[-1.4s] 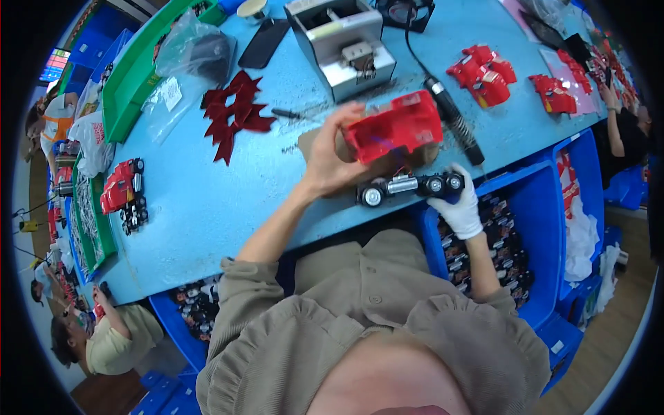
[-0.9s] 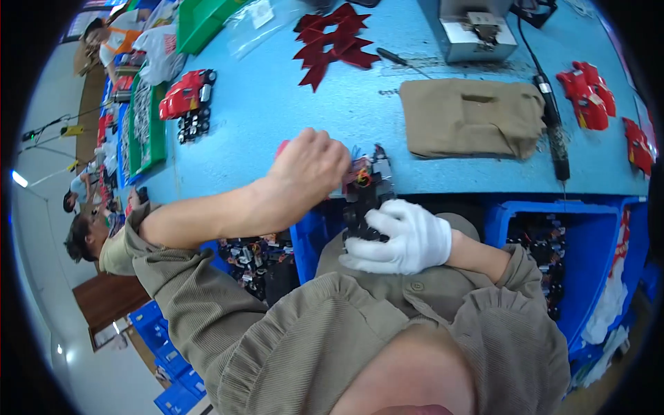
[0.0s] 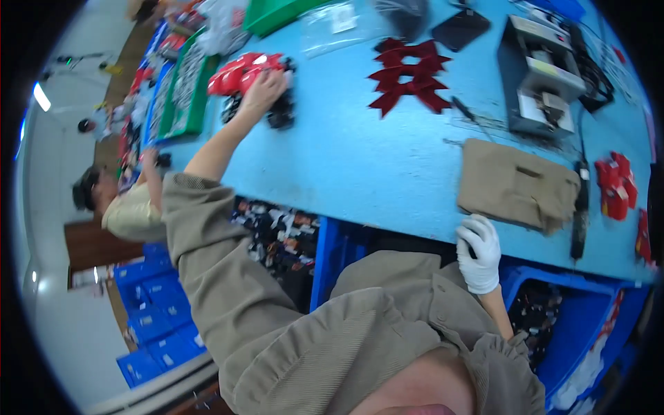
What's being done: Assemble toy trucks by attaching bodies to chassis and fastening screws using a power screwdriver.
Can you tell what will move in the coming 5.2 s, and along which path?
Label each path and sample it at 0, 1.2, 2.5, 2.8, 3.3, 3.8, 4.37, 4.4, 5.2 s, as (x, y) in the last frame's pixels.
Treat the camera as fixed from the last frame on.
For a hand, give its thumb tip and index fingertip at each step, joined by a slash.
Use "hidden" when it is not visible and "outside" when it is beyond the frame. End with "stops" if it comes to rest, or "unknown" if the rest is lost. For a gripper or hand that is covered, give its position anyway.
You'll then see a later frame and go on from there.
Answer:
black wheeled truck chassis: (280, 99) (263, 101) stops
red toy truck body: (612, 190) (560, 180) (547, 183) (547, 183) (547, 183) (547, 183) (547, 183) (547, 183) (555, 190)
black wheeled truck chassis: hidden (522, 360) (590, 340) (572, 275) (515, 230) stops
black power screwdriver: (580, 210) (580, 210) (580, 210) (580, 210) (580, 210) (575, 192) (613, 225) (619, 229) (595, 65)
left hand: (270, 94)/(282, 78) (534, 188)/(567, 147) (549, 266)/(587, 245) (538, 255)/(558, 216) (462, 150)/(464, 145) (522, 188)/(526, 183) (510, 140)/(510, 137) (510, 140)/(510, 137) (531, 178)/(531, 172)
right hand: (459, 233)/(458, 227) (518, 351)/(520, 364) (608, 349)/(623, 305) (609, 285)/(607, 228) (540, 258)/(556, 223) (571, 202)/(590, 192) (612, 216)/(612, 207) (625, 217)/(623, 207) unknown

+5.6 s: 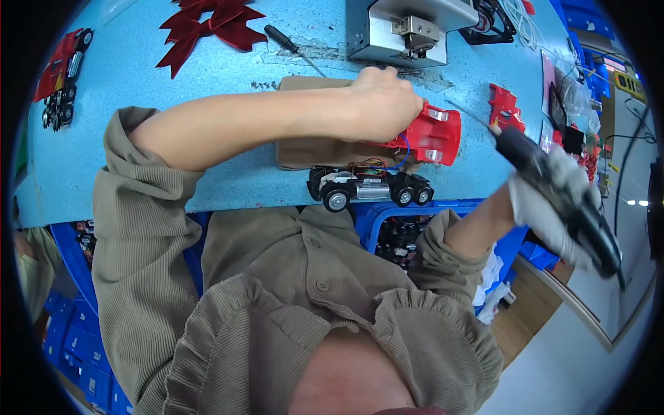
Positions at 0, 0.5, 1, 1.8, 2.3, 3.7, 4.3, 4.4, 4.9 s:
red toy truck body: (423, 133) (422, 133) (422, 126) (398, 131) (401, 133) (410, 136) (370, 175) (304, 162) (128, 147)
black wheeled truck chassis: (370, 188) (370, 188) (370, 188) (370, 188) (370, 188) (370, 188) (328, 208) (294, 214) (191, 177)
black power screwdriver: (555, 197) (530, 227) (492, 194) (516, 179) (546, 134) (505, 158) (447, 145) stops
left hand: (382, 118)/(380, 112) (379, 123)/(378, 118) (388, 123)/(387, 115) (372, 153)/(376, 106) (369, 144)/(377, 99) (368, 148)/(376, 103) (288, 154)/(342, 125) (236, 160)/(283, 121) (167, 174)/(189, 140)
right hand: (584, 275)/(590, 195) (559, 310)/(570, 240) (518, 268)/(510, 168) (551, 265)/(526, 159) (594, 210)/(575, 126) (508, 142)/(494, 150) (367, 200)/(379, 187) (332, 198)/(341, 183) (185, 191)/(178, 202)

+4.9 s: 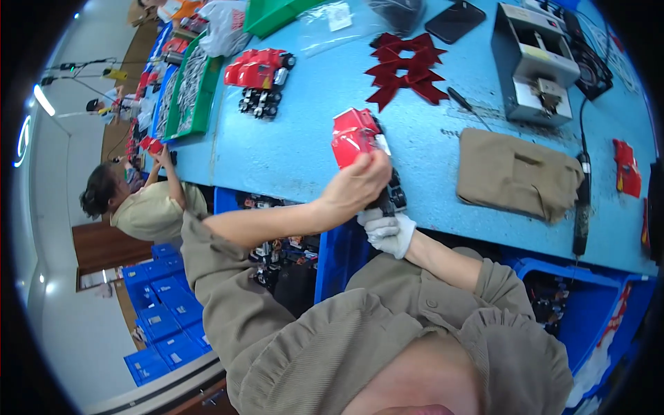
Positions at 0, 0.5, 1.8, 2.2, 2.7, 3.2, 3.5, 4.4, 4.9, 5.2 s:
red toy truck body: (355, 137) (289, 63) (261, 73) stops
black wheeled truck chassis: (388, 185) (306, 94) (272, 98) stops
red toy truck body: (627, 168) (627, 168) (535, 144) (548, 170) (553, 172) (553, 172) (553, 172) (553, 172) (559, 180) (559, 181)
black wheeled truck chassis: hidden hidden (528, 368) (525, 373) (575, 359) (578, 258) (565, 243) (528, 230) stops
black power screwdriver: (582, 203) (582, 203) (582, 203) (582, 203) (582, 203) (582, 203) (582, 203) (587, 189) hidden (638, 121)
left hand: (368, 177)/(391, 157) (299, 89)/(313, 76) (529, 166)/(563, 132) (532, 175)/(564, 123) (550, 295)/(582, 294) (487, 265)/(505, 243) (520, 213)/(528, 203) (541, 156)/(550, 152) (532, 171)/(530, 168) (531, 180)/(531, 172)
right hand: (374, 199)/(368, 203) (487, 214)/(461, 219) (530, 356)/(528, 375) (522, 369)/(516, 386) (556, 378)/(579, 351) (556, 300)/(575, 233) (547, 280)/(559, 216) (582, 198)/(597, 192) unknown

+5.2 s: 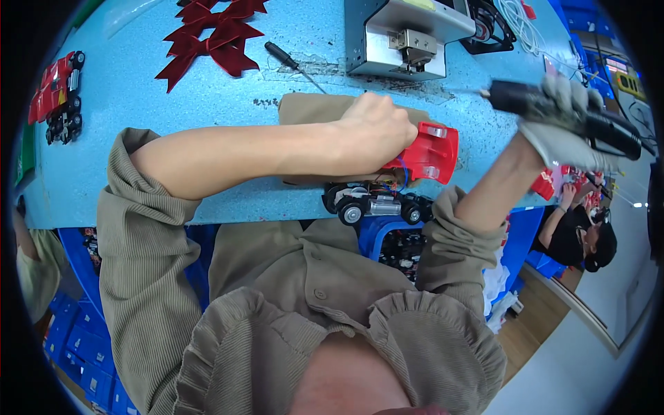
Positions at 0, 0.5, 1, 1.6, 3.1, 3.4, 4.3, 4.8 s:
red toy truck body: (423, 151) (422, 150) (421, 143) (411, 140) (397, 150) (395, 151) (405, 165) (335, 229)
black power screwdriver: (563, 116) (530, 109) (498, 213) (468, 217) (506, 169) (504, 160) (502, 161) (483, 198)
left hand: (383, 151)/(383, 141) (388, 144)/(388, 134) (392, 135)/(393, 128) (385, 138)/(393, 127) (372, 160)/(389, 119) (375, 161)/(390, 120) (379, 167)/(392, 121) (325, 188)/(358, 146)
right hand: (614, 180)/(594, 92) (572, 186)/(532, 67) (537, 281)/(523, 198) (513, 287)/(482, 179) (554, 237)/(521, 143) (555, 237)/(514, 134) (508, 128)/(497, 130) (385, 210)/(405, 201)

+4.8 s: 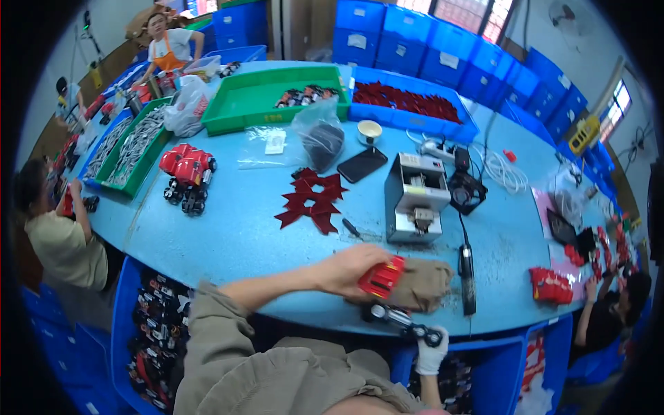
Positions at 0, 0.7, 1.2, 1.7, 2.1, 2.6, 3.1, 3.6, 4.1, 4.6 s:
red toy truck body: (382, 277) (232, 188) (233, 150) stops
black wheeled truck chassis: (400, 321) (245, 225) (239, 172) stops
black wheeled truck chassis: hidden hidden hidden outside outside outside (443, 279) (417, 316) (417, 327) (412, 322)
left hand: (374, 292)/(393, 262) (235, 205)/(244, 197) (244, 311)/(252, 306) (285, 334)/(266, 315) (274, 333)/(267, 316) (274, 337)/(268, 323) (382, 308)/(390, 246) (392, 317)/(399, 301) (387, 318)/(407, 304) (366, 269)/(369, 265)
right hand: (414, 336)/(430, 327) (331, 312)/(330, 305) outside outside outside outside (473, 276)/(462, 254) (438, 323)/(442, 309) (432, 338)/(443, 322) (541, 291)/(559, 284)

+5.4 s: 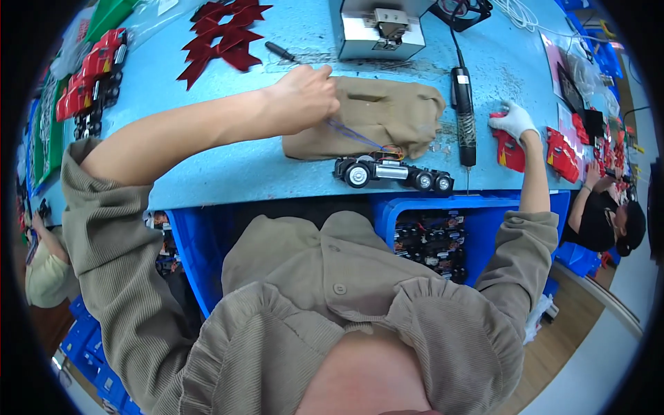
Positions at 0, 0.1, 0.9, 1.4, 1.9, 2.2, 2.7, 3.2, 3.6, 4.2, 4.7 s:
red toy truck body: (509, 143) (510, 145) (380, 92) (385, 98) (378, 92) (381, 93) (377, 96) (372, 92) (364, 95) (358, 95) hidden
black power screwdriver: (465, 116) (465, 116) (451, 99) (500, 114) outside outside (509, 130) (469, 128) (448, 128) outside (464, 76)
left hand: (312, 108)/(313, 109) (303, 113)/(300, 113) (366, 97)/(374, 90) (373, 104)/(371, 99) (377, 110)/(376, 104) (381, 110)/(381, 106) (379, 107)/(377, 103) (377, 107)/(382, 102) (374, 111)/(380, 100) (364, 137)/(375, 91) unknown
right hand: (493, 122)/(506, 97) (497, 122)/(511, 100) (422, 120)/(452, 76) (492, 112)/(494, 100) (596, 66)/outside outside (586, 227)/(544, 120) (537, 210)/(478, 105) (517, 214)/(442, 102) (569, 51)/outside (565, 171)/(482, 65)

